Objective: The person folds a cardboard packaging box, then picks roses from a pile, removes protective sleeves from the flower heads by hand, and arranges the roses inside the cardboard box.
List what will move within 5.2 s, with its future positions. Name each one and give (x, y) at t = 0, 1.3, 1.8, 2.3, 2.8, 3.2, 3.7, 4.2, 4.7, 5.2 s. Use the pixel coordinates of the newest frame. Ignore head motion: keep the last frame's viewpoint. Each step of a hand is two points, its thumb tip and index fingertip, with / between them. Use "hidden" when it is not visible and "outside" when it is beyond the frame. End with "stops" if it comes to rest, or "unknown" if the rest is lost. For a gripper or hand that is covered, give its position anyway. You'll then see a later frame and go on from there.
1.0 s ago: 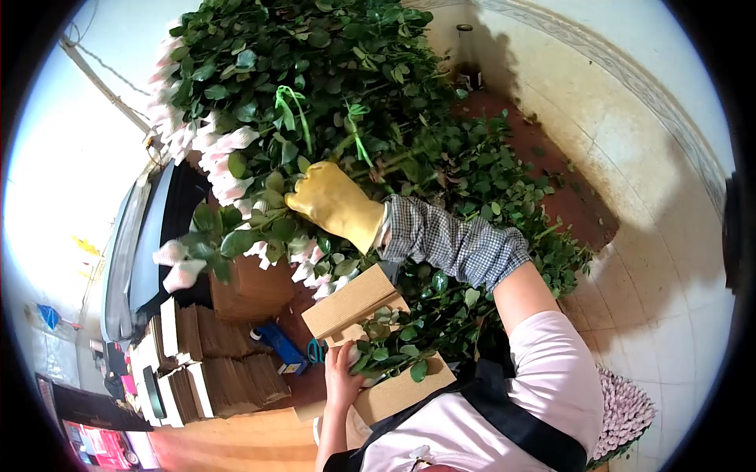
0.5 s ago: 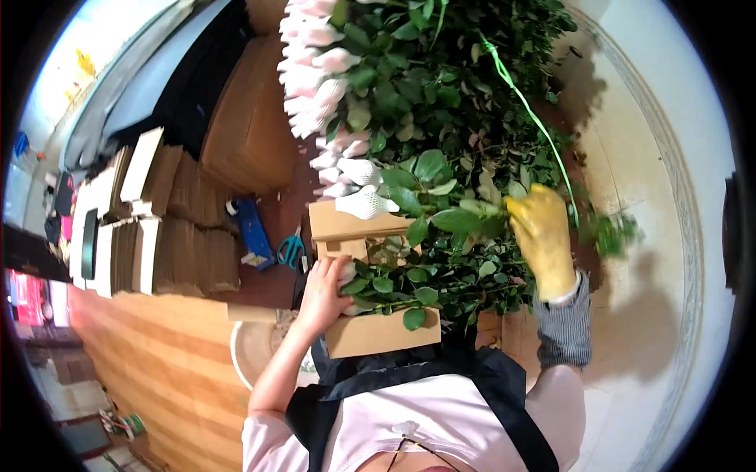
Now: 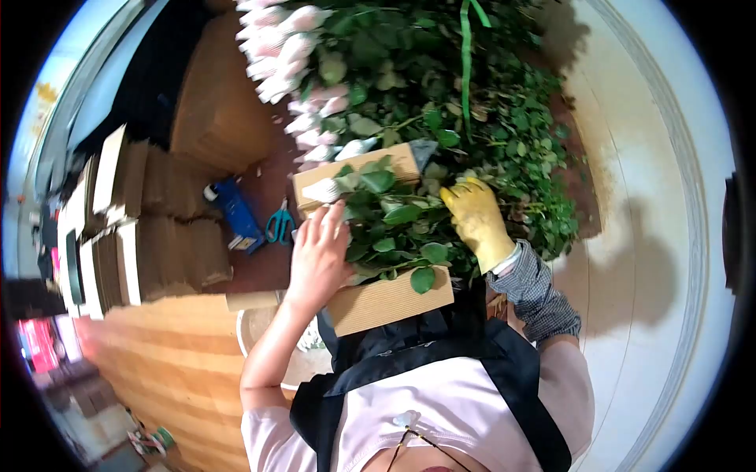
white mesh flower sleeve: hidden hidden (335, 252) (335, 252) (335, 252) (271, 253) hidden hidden hidden hidden
white mesh flower sleeve: hidden hidden (336, 234) (336, 234) (336, 234) (336, 234) (319, 237) hidden hidden hidden
white mesh flower sleeve: (321, 191) (323, 208) (327, 203) (327, 203) (327, 203) (327, 203) (338, 207) (341, 207) (345, 200) (348, 198)
left hand: (343, 265)/(346, 226) (349, 260)/(349, 230) (309, 271)/(309, 262) (342, 277)/(328, 285) (325, 264)/(310, 268) (263, 254)/(264, 258) (297, 248)/(295, 251) (324, 223)/(313, 219) (298, 229)/(296, 239) (318, 212)/(318, 217)
right hand: (455, 211)/(447, 195) (439, 210)/(431, 200) (427, 208)/(417, 174) (385, 270)/(394, 267) (377, 259)/(385, 249) (377, 251)/(380, 248) (374, 223)/(375, 226) (370, 211)/(371, 213) stops

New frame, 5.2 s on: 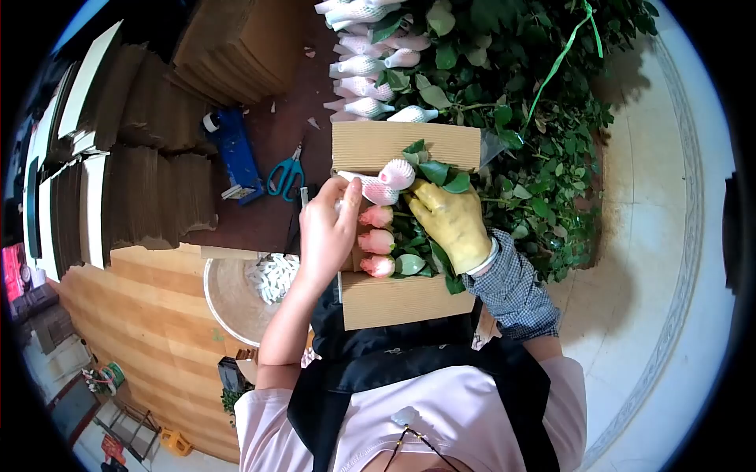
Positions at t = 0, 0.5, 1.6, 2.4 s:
white mesh flower sleeve: (372, 189) (295, 223) hidden hidden
white mesh flower sleeve: (397, 173) (392, 177) (228, 305) hidden
left hand: (360, 184)/(353, 187) (286, 207)/(282, 212) (239, 307)/(210, 294) (344, 235)/(345, 224)
right hand: (414, 198)/(418, 191) (411, 199)/(411, 185) (416, 204)/(415, 189) (403, 251)/(398, 231)

